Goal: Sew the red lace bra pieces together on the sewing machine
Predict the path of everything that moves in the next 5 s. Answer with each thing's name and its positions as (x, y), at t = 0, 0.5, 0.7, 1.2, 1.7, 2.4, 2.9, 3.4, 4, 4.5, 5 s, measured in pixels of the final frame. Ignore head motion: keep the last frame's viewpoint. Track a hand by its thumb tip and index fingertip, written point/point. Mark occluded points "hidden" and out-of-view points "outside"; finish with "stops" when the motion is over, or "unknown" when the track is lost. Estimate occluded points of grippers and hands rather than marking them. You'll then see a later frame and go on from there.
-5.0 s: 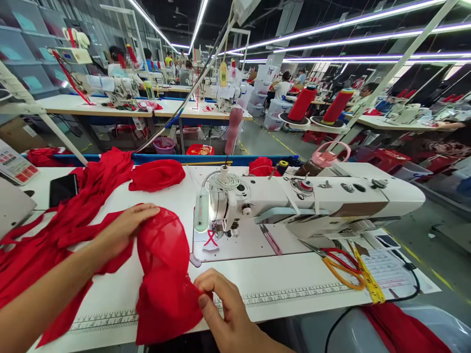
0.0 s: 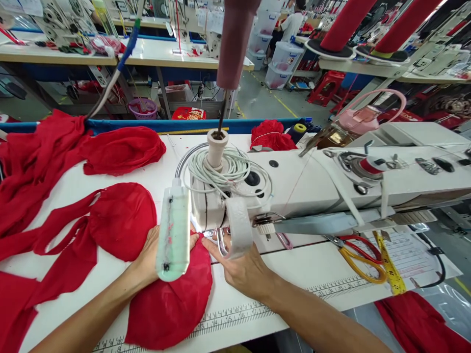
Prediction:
red lace bra cup piece: (172, 294) (172, 294) (171, 292) (168, 294) (167, 295) (171, 285) (171, 283) (171, 283) (171, 284) (171, 278) (173, 289)
left hand: (189, 238)/(171, 245) (189, 237)/(182, 242) (194, 258)/(204, 246) (188, 263)/(200, 253) (187, 263)/(201, 251) (191, 257)/(203, 249) (192, 258)/(205, 246) (191, 261)/(205, 249) (192, 257)/(207, 248) (190, 255)/(207, 243) (191, 260)/(206, 250)
right hand: (232, 254)/(204, 236) (228, 253)/(203, 235) (227, 252)/(204, 236) (228, 254)/(204, 238) (230, 254)/(204, 237) (231, 251)/(206, 230) (232, 249)/(208, 232) (233, 248)/(205, 226) (233, 253)/(206, 232) (231, 249)/(206, 228) (229, 256)/(204, 236)

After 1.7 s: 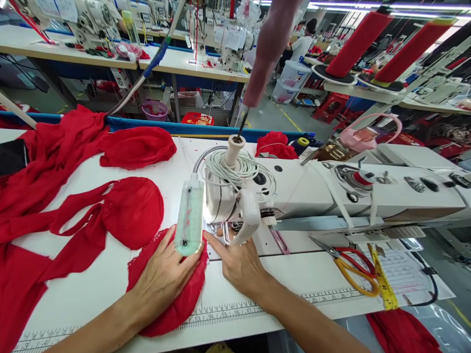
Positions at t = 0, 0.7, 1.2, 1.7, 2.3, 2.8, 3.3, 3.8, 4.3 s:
red lace bra cup piece: (169, 282) (173, 274) (172, 273) (173, 273) (173, 273) (173, 267) (174, 278) (174, 285) (176, 290)
left hand: (190, 255)/(203, 246) (194, 250)/(205, 245) (194, 252)/(207, 242) (193, 254)/(206, 245) (194, 251)/(208, 244) (192, 249)/(209, 239) (193, 253)/(208, 245) (196, 231)/(202, 229) (188, 240)/(195, 242)
right hand: (230, 251)/(206, 233) (231, 249)/(209, 227) (232, 247)/(211, 229) (233, 247)/(209, 222) (233, 251)/(209, 229) (231, 248)/(209, 224) (229, 254)/(207, 232) (228, 257)/(206, 233) (228, 252)/(207, 237)

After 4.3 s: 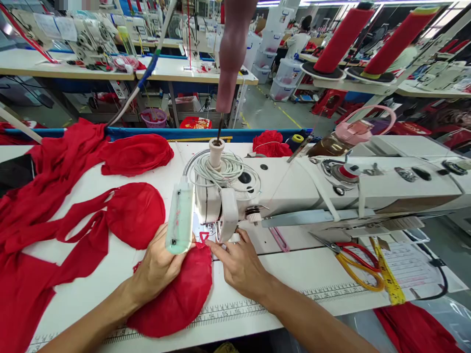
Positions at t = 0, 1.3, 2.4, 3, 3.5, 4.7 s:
red lace bra cup piece: (175, 290) (169, 303) (168, 305) (177, 290) (179, 289) (182, 285)
left hand: (186, 242)/(193, 243) (185, 258)/(197, 263) (185, 250)/(191, 257) (200, 233)/(198, 238) (202, 230)/(196, 237) (205, 228)/(191, 235)

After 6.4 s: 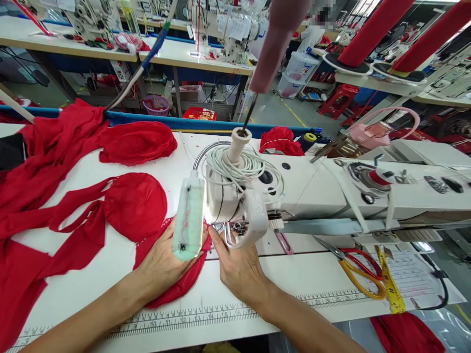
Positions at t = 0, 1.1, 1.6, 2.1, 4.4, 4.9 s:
red lace bra cup piece: (173, 265) (174, 270) (174, 279) (172, 281) (176, 275) (176, 271)
left hand: (197, 249)/(210, 240) (190, 252)/(208, 238) (197, 250)/(207, 236) (192, 234)/(202, 235) unknown

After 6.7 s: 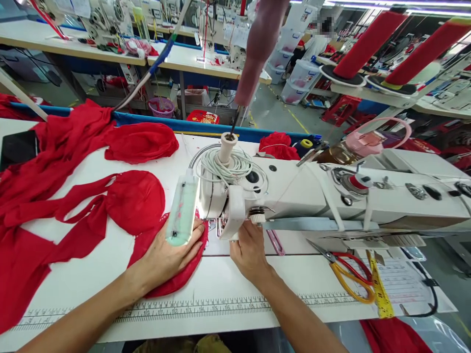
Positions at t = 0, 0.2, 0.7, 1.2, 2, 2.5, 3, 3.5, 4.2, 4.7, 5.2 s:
red lace bra cup piece: (169, 256) (169, 258) (169, 258) (168, 258) (169, 259) (167, 254) (162, 247) (167, 241) (168, 245) stops
left hand: (197, 242)/(203, 234) (197, 242)/(203, 235) (198, 242)/(203, 236) (198, 242)/(202, 239) (194, 243)/(203, 234) (203, 254)/(207, 233) (173, 244)/(186, 243) (195, 233)/(192, 232) (186, 242)/(202, 241) (186, 247)/(200, 248) (190, 251)/(199, 254)
right hand: (236, 229)/(226, 230) (237, 227)/(226, 229) (240, 228)/(226, 227) (240, 226)/(227, 227) (221, 238)/(218, 247) (222, 235)/(220, 244) (218, 241)/(213, 241) (221, 251)/(203, 243) (218, 255)/(205, 244) (218, 256)/(205, 247) (217, 257)/(205, 248)

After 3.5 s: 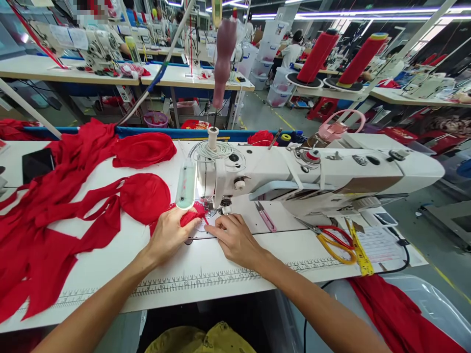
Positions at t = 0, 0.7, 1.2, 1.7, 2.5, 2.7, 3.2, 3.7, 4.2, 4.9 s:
left hand: (198, 215)/(195, 217) (191, 225)/(205, 224) (191, 230)/(203, 230) (195, 232)/(203, 235) (193, 231)/(204, 230) (195, 231)/(205, 227) (197, 232)/(206, 227) (194, 230)/(204, 223) (190, 233)/(207, 225) (197, 230)/(206, 225)

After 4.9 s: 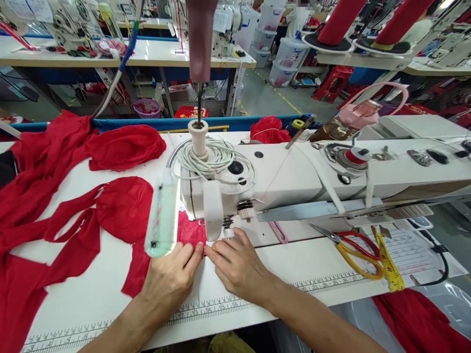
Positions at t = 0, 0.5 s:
left hand: (191, 253)/(202, 243) (207, 265)/(205, 242)

